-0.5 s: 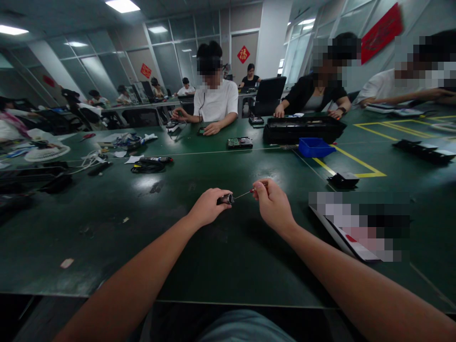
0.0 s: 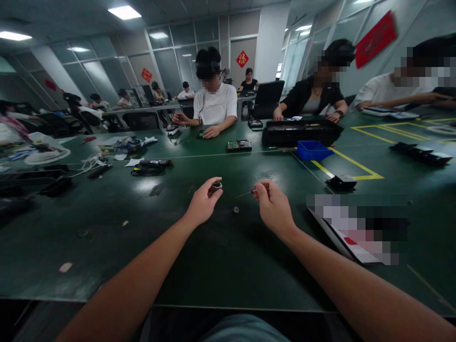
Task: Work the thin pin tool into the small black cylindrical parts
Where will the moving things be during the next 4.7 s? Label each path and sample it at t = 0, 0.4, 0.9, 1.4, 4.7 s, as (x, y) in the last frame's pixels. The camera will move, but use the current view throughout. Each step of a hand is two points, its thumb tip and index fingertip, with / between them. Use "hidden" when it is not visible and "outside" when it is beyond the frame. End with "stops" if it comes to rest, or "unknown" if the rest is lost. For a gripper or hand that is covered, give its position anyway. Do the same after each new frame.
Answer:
small black cylindrical part: (215, 187) (222, 203) (224, 207) (172, 187) hidden
small round metal insert: (236, 210) (236, 210) (233, 209) (177, 205) hidden
left hand: (221, 191)/(222, 181) (229, 203)/(232, 201) (235, 207)/(235, 210) (174, 177)/(179, 177) (47, 200)/(43, 195)
right hand: (258, 184)/(254, 188) (259, 184)/(254, 187) (258, 184)/(253, 188) (257, 184)/(252, 188) (248, 190)/(245, 196)

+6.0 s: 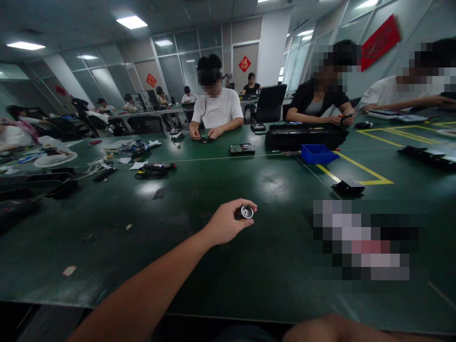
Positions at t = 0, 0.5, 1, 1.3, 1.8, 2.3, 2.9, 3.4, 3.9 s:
thin pin tool with red and amber handle: (266, 278) (271, 281) (275, 284) (262, 188) (257, 195) stops
small black cylindrical part: (244, 213) (245, 213) (241, 205) (228, 198) (231, 202) stops
small round metal insert: (247, 212) (248, 212) (243, 204) (231, 197) (234, 201) (233, 201) (234, 201) (234, 201) (235, 205)
left hand: (254, 223)/(258, 209) (254, 224)/(258, 209) (248, 215)/(250, 198) (234, 205)/(236, 191) (237, 209)/(240, 196) (236, 208)/(239, 197) (236, 209)/(239, 197) (234, 206)/(239, 195) (236, 210)/(242, 199)

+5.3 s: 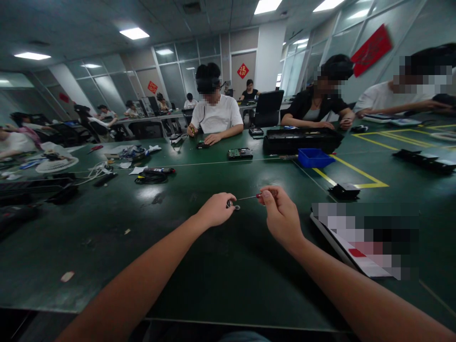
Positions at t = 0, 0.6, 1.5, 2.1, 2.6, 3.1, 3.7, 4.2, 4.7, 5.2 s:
thin pin tool with red and amber handle: (257, 196) (254, 201) (251, 205) (250, 207) (250, 207) (251, 207) (251, 211) (259, 196) (253, 200) (252, 203)
small black cylindrical part: (229, 203) (197, 191) hidden hidden hidden hidden hidden hidden hidden hidden
small black cylindrical part: hidden hidden hidden hidden (65, 205) (181, 188) (232, 214) (230, 210) stops
left hand: (235, 206)/(237, 202) (208, 191)/(207, 193) unknown
right hand: (265, 191)/(259, 193) (259, 194)/(255, 198) (255, 197)/(251, 202) (253, 197)/(250, 204) (253, 198)/(251, 205) (254, 196)/(251, 203) (250, 199)/(253, 209) (269, 190)/(262, 191) (262, 194)/(257, 197) (254, 199)/(255, 202)

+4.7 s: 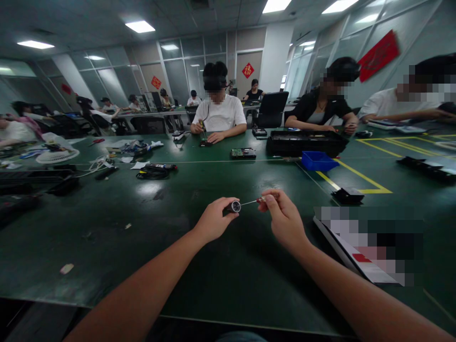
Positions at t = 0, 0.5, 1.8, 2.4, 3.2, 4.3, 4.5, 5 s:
small black cylindrical part: (232, 207) (231, 208) (231, 206) (230, 207) (228, 207) (225, 200) (229, 209) (215, 201)
small round metal insert: (236, 206) (236, 207) (235, 205) (235, 207) (233, 207) (244, 219) (244, 219) (223, 216)
left hand: (237, 214)/(241, 201) (236, 214)/(241, 203) (236, 214)/(240, 201) (234, 213)/(239, 202) (232, 213)/(237, 201) (230, 206)/(231, 196) (239, 212)/(237, 206) (242, 219)/(242, 219)
right hand: (267, 195)/(262, 197) (259, 199)/(259, 203) (265, 193)/(259, 196) (272, 190)/(264, 194) (265, 195)/(260, 197) stops

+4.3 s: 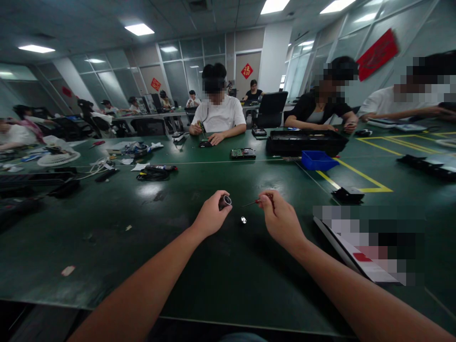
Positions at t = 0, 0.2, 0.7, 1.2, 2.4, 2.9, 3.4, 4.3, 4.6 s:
thin pin tool with red and amber handle: (258, 201) (258, 201) (256, 201) (255, 203) (253, 206) (252, 206) (251, 206) (252, 206) (253, 214)
small black cylindrical part: (225, 200) (229, 209) (215, 202) (202, 194) hidden hidden hidden hidden hidden
small black cylindrical part: hidden hidden hidden hidden hidden hidden (51, 206) (236, 209) (234, 214)
small round metal insert: (244, 220) (244, 220) (223, 217) (204, 214) hidden hidden hidden hidden hidden
left hand: (230, 207)/(230, 196) (239, 213)/(236, 207) (242, 219)/(242, 219) (203, 181)/(207, 182) unknown
right hand: (262, 196)/(259, 198) (263, 196)/(258, 198) (262, 196)/(257, 198) (260, 197)/(256, 200) (257, 199)/(252, 203) (256, 199)/(252, 204) (256, 199)/(251, 204) (255, 202)/(251, 202) (252, 202)/(253, 212)

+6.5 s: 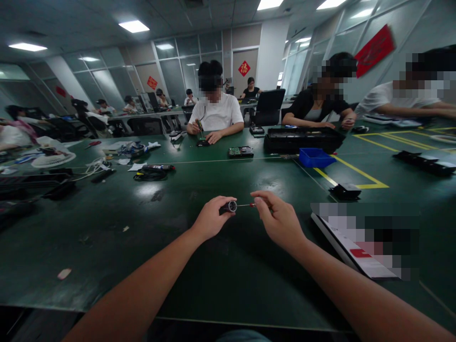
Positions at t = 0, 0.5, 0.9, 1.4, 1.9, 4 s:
small round metal insert: (232, 206) (232, 205) (235, 204) (234, 209) (235, 218) hidden
left hand: (233, 213)/(238, 201) (233, 213)/(237, 200) (234, 210)/(239, 197) (233, 215)/(239, 202) (230, 206)/(230, 195) unknown
right hand: (256, 199)/(250, 197) (258, 196)/(254, 197) (270, 188)/(265, 194) (262, 192)/(258, 197) (263, 192)/(260, 196) (259, 194)/(255, 198)

